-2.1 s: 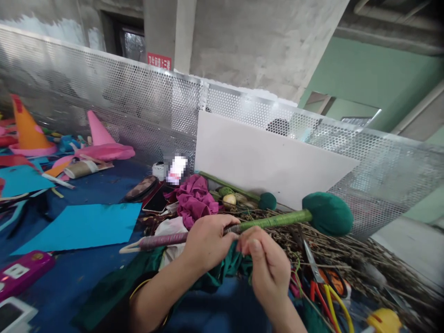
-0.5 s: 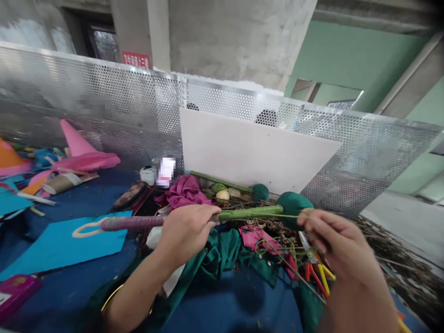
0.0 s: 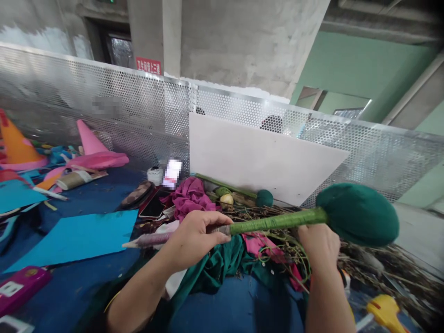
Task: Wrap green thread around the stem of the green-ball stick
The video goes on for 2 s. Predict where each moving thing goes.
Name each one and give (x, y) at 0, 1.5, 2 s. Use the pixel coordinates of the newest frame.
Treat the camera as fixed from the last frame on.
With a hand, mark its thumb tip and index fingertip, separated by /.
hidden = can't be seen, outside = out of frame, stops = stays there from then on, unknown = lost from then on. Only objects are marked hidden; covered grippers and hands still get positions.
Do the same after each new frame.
stick with green fabric ball and purple handle: (240, 228) (238, 224) (237, 238)
green thread: hidden (231, 236) (241, 258)
left hand: (227, 237)/(233, 229) (226, 231)/(232, 227) (232, 240)/(233, 244)

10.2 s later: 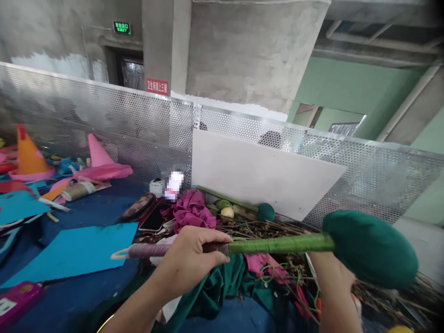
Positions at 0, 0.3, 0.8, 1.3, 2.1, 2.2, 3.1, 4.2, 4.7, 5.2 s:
stick with green fabric ball and purple handle: (239, 247) (233, 235) (237, 234) (239, 234) (237, 240) (239, 243) (255, 259) (238, 242) (232, 229) (241, 234)
green thread: (239, 253) (233, 250) (233, 249) (236, 251) (262, 251) (241, 251) (260, 266) (276, 269) (228, 246) (236, 248)
left hand: (226, 258)/(234, 243) (224, 246)/(230, 229) (229, 248)/(234, 229) (228, 246)/(234, 239) (224, 246)/(232, 239) (227, 250)/(234, 246) (243, 261)/(252, 260) (227, 250)/(231, 242) (225, 240)/(229, 226) (232, 248)/(234, 226)

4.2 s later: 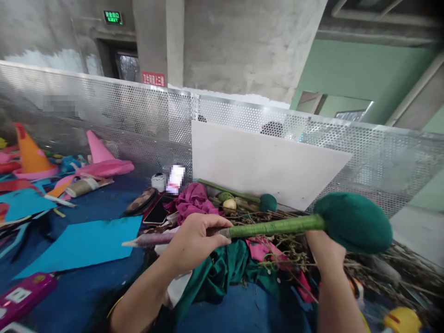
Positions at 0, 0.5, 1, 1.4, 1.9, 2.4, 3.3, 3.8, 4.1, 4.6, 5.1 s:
stick with green fabric ball and purple handle: (239, 231) (233, 218) (242, 223) (242, 224) (238, 233) (241, 241) (248, 240) (231, 230) (230, 235) (230, 219) (236, 220)
green thread: (277, 256) (229, 235) (237, 237) (239, 241) (246, 264) (247, 261) (257, 261) (285, 219) (268, 229) (229, 253) (237, 232)
left hand: (228, 239)/(232, 231) (226, 230)/(230, 216) (234, 237)/(235, 216) (233, 235)/(237, 226) (230, 239)/(236, 234) (233, 245)/(236, 243) (238, 241)/(244, 239) (219, 233)/(225, 225) (223, 243)/(226, 235) (226, 231)/(227, 223) (235, 232)/(234, 219)
right hand: (298, 219)/(302, 232) (230, 244)/(229, 257) (257, 241)/(249, 267) (245, 251)/(237, 271) (246, 240)/(239, 254) (252, 225)/(244, 239) (256, 220)/(251, 232) (345, 215)/(344, 225) unknown

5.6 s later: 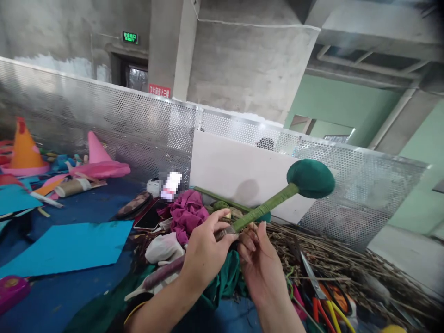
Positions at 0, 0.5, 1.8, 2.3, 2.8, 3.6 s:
stick with green fabric ball and purple handle: (238, 226) (247, 233) (246, 225) (242, 228) (239, 246) (254, 255)
green thread: (250, 228) (252, 245) (244, 239) (254, 265) (259, 270) (270, 278)
left hand: (232, 235)/(230, 211) (244, 249)/(242, 254) (239, 235)/(244, 232) (234, 236)/(240, 227) (233, 246)/(235, 251) (241, 254)/(251, 245)
right hand: (261, 221)/(251, 228) (259, 222)/(250, 223) (264, 230)/(254, 242) (257, 239)/(245, 250) (256, 239)/(243, 246) (252, 228)/(244, 238)

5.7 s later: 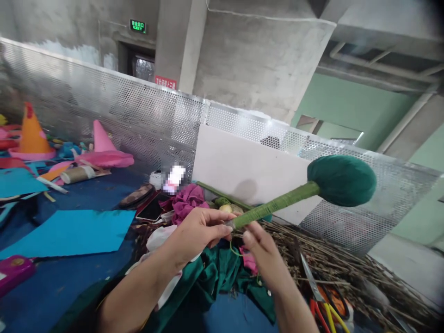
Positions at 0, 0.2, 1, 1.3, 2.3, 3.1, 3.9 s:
stick with green fabric ball and purple handle: (241, 220) (237, 216) (242, 222) (237, 231) (239, 232) (238, 240) (249, 250)
green thread: (235, 247) (238, 238) (241, 236) (253, 267) (264, 267) (261, 260) (267, 265)
left hand: (234, 230)/(240, 220) (233, 226)/(237, 218) (234, 230)/(238, 222) (230, 236)/(236, 232) (231, 239)/(237, 232) (232, 243)/(241, 241) (235, 249)/(241, 244)
right hand: (244, 230)/(236, 232) (247, 236)/(240, 251) (250, 239)/(240, 261) (253, 242)/(241, 251) (256, 237)/(244, 246) (257, 230)/(246, 238) (254, 220)/(248, 229)

